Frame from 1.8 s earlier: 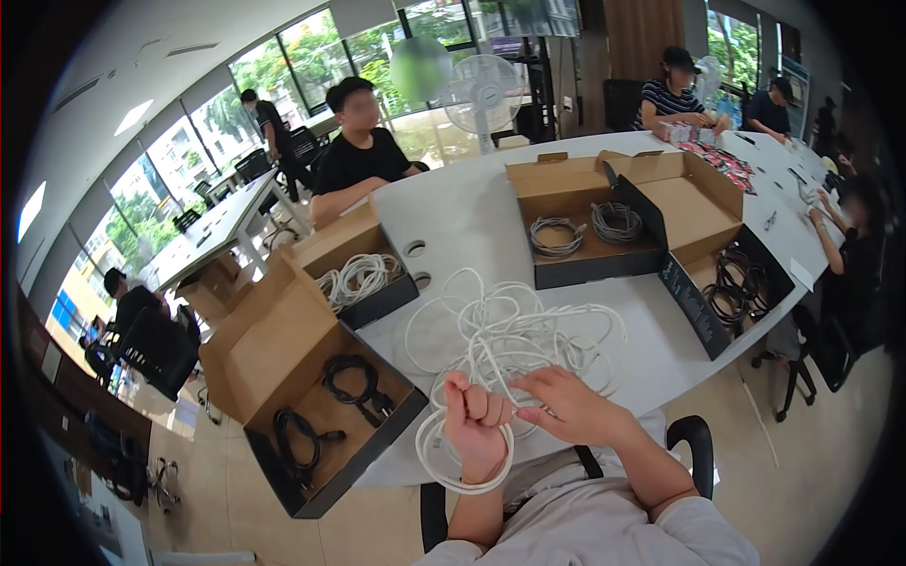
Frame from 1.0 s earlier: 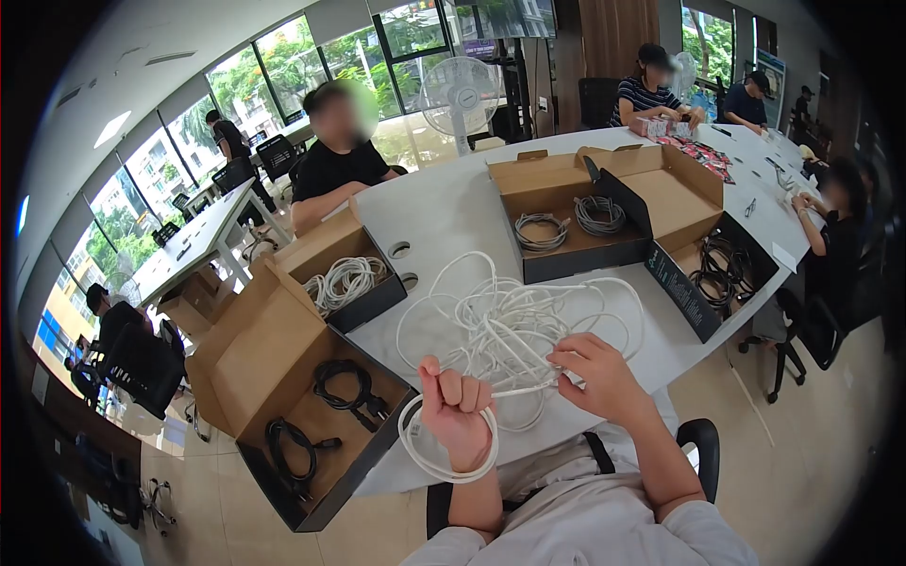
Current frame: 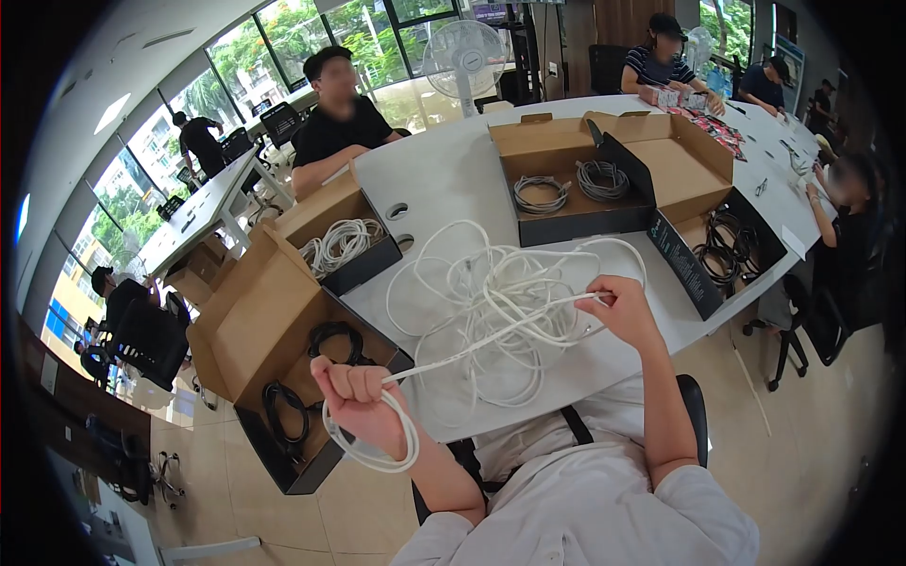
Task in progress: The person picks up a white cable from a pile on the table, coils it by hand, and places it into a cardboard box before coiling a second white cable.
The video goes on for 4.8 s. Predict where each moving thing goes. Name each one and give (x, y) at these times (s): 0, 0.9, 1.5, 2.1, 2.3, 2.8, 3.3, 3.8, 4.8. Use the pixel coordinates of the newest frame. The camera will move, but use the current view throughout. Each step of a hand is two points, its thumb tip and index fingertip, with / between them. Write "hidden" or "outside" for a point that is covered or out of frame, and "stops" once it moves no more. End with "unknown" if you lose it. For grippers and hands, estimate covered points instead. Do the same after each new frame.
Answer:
thick white cable: (432, 366) (421, 384) (420, 381) (433, 376) (435, 377) (426, 379) (519, 409) (522, 405) (529, 403)
left hand: (315, 373)/(319, 376) (251, 445)/(255, 449) (248, 457)/(255, 457) (255, 459)/(264, 452) (259, 447)/(271, 441) (324, 444)/(346, 427) (469, 447)/(478, 402) (497, 420)/(497, 382) (523, 343)/(510, 310)
right hand: (577, 307)/(590, 302) (653, 244)/(653, 260) (707, 248)/(698, 259) (715, 242)/(705, 250) (673, 252)/(673, 244) (635, 345)/(621, 300) (549, 385)/(524, 344) (531, 399)/(535, 401) (543, 403)/(544, 391)

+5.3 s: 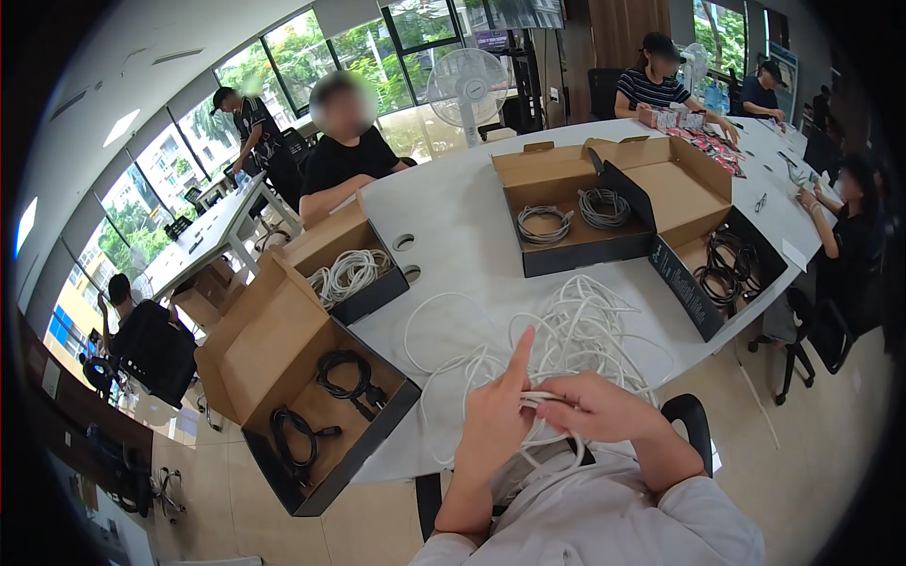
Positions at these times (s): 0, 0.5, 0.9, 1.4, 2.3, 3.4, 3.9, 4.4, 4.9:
thick white cable: (545, 410) (552, 379) (568, 391) (604, 381) (595, 393) (565, 408) (557, 375) (547, 347) (584, 342)
left hand: (537, 389)/(523, 329) (542, 387)/(552, 371) (535, 405)/(545, 414) (595, 384)/(588, 390) (575, 401)/(583, 400) (563, 414)/(561, 400) (552, 393)/(543, 365) (527, 390)/(552, 384) (537, 372)/(559, 396)
right hand: (543, 409)/(548, 417) (592, 374)/(582, 397) (606, 393)/(587, 401) (619, 395)/(612, 361) (619, 395)/(602, 391) (584, 406)/(580, 410) (609, 354)/(590, 373) (600, 313)/(580, 344) (633, 301)/(605, 319)

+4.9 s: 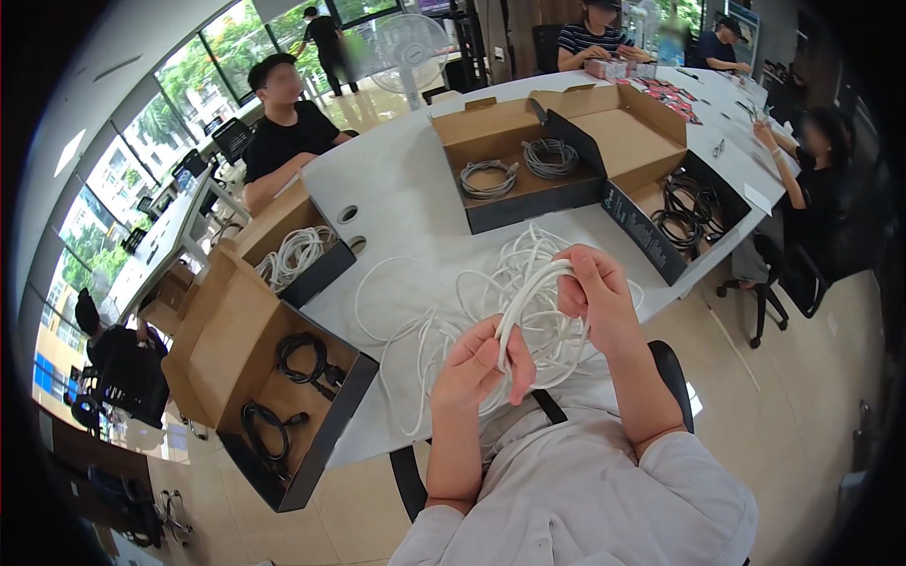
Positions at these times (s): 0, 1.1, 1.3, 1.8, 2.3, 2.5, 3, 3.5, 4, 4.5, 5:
thick white cable: (529, 294) (409, 312) (353, 332) (373, 365) (396, 370) (404, 341) (347, 359) (376, 343) (400, 336) (459, 306) (447, 318)
left hand: (479, 331)/(510, 354) (309, 348)/(345, 361) (260, 385)/(291, 395) (214, 473)/(240, 478) (219, 510)/(241, 511) (223, 508)/(246, 507) (261, 435)/(289, 434) (279, 406)/(310, 420) (287, 390)/(319, 407) (461, 344)/(476, 352) (470, 363)/(480, 352)
right hand: (581, 245)/(552, 267) (572, 315)/(570, 287) (581, 284)/(582, 267) (656, 176)/(651, 176) (701, 136)/(698, 137) (672, 133)/(667, 135) (579, 177)/(573, 160) (503, 255)/(499, 225) (532, 183)/(528, 168) (474, 327)/(452, 308) (491, 341)/(457, 323)

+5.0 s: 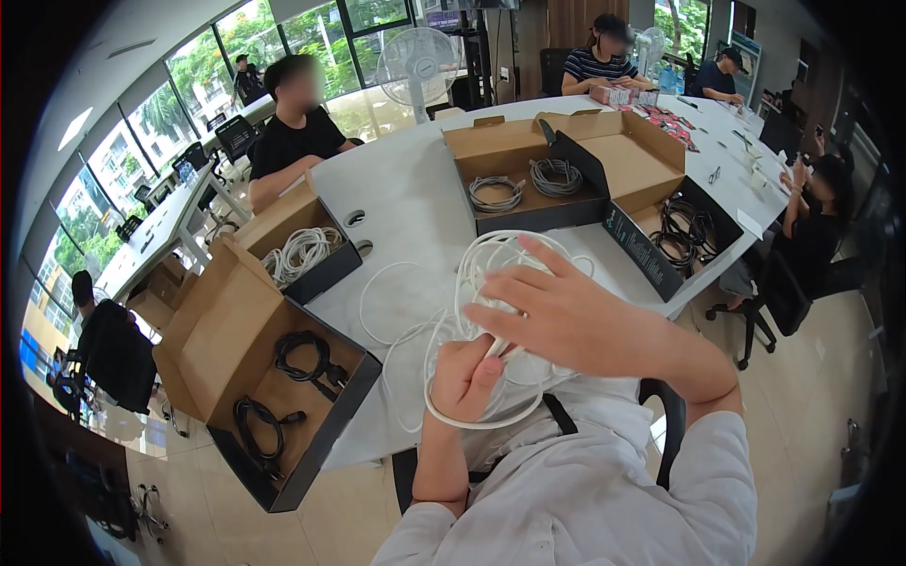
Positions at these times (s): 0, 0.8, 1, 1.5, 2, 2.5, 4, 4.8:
thick white cable: (474, 311) (685, 144) (679, 157) (604, 202) (576, 182) (515, 185) (589, 239) (574, 240)
left hand: (494, 356)/(499, 349) (526, 392)/(534, 370) (494, 340)/(498, 313) (611, 327)/(506, 173) (564, 227)/(563, 235) (418, 152)/(436, 189) (615, 307)/(590, 298) (604, 332)/(619, 274)
right hand: (518, 334)/(489, 313) (749, 87)/(744, 96) (746, 96)/(737, 108) (628, 185)/(619, 186) (615, 186)/(606, 200) (559, 158)/(548, 122) (644, 197)/(591, 198) (577, 252)/(578, 238)

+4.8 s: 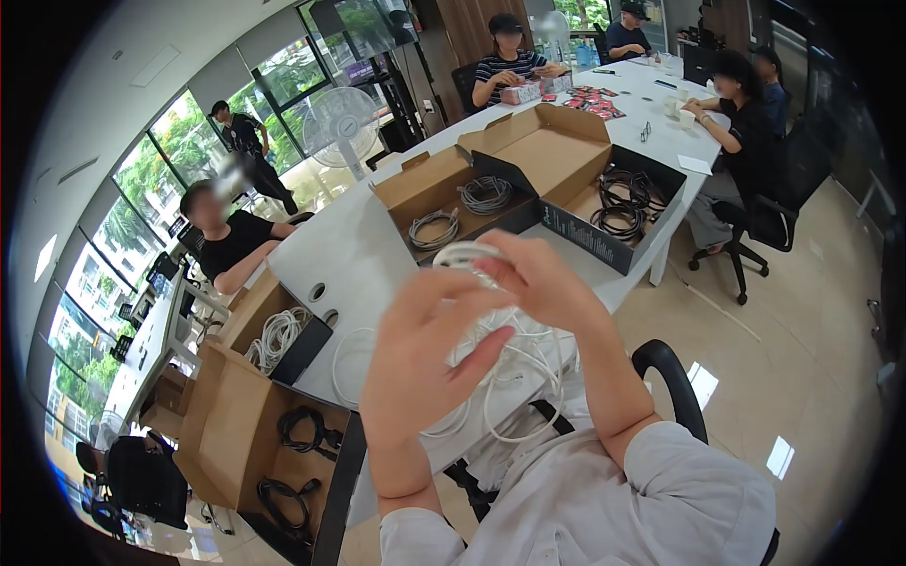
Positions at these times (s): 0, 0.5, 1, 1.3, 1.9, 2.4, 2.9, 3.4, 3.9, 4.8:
thick white cable: (474, 260) (484, 282) (462, 287) (480, 280) (461, 273) (540, 197) (566, 194) (465, 250) (433, 264) (346, 236)
left hand: (507, 340)/(497, 284) (464, 244)/(465, 223) (396, 232)/(394, 211) (417, 240)/(428, 232) (395, 231)/(421, 227) (521, 287)/(515, 231) (485, 247)/(495, 260) (363, 218)/(457, 223) (394, 255)/(416, 215) (282, 246)/(307, 245)
right hand: (478, 271)/(478, 256) (464, 302)/(480, 251) (471, 314)/(463, 288) (479, 317)/(461, 285) (493, 290)/(487, 291) (588, 197)/(587, 199) (612, 193)/(611, 191) (500, 244)/(504, 239) (477, 258)/(484, 272) (448, 346)/(445, 317)

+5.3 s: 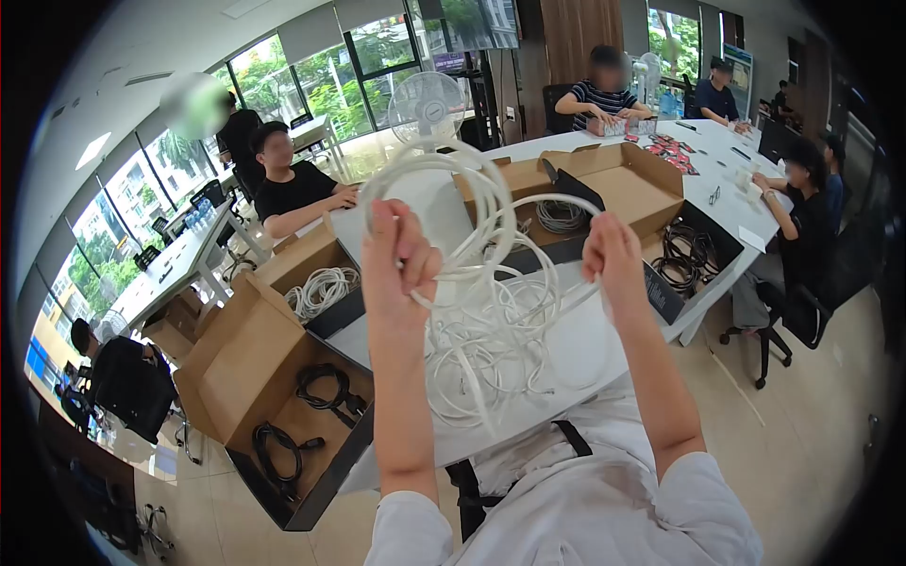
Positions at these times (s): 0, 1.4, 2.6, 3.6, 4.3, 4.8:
thick white cable: (467, 233) (291, 235) (444, 208) (549, 269) (571, 246) (566, 260)
left hand: (367, 207)/(399, 211) (227, 269)/(248, 257) (397, 208)/(406, 212) (545, 322)/(554, 235) (555, 257)/(547, 268) (508, 222)/(558, 250)
right hand: (600, 220)/(594, 239) (507, 266)/(504, 259) (534, 260)/(545, 203) (574, 251)/(563, 231) (604, 237)/(594, 230) (587, 243)/(582, 243)

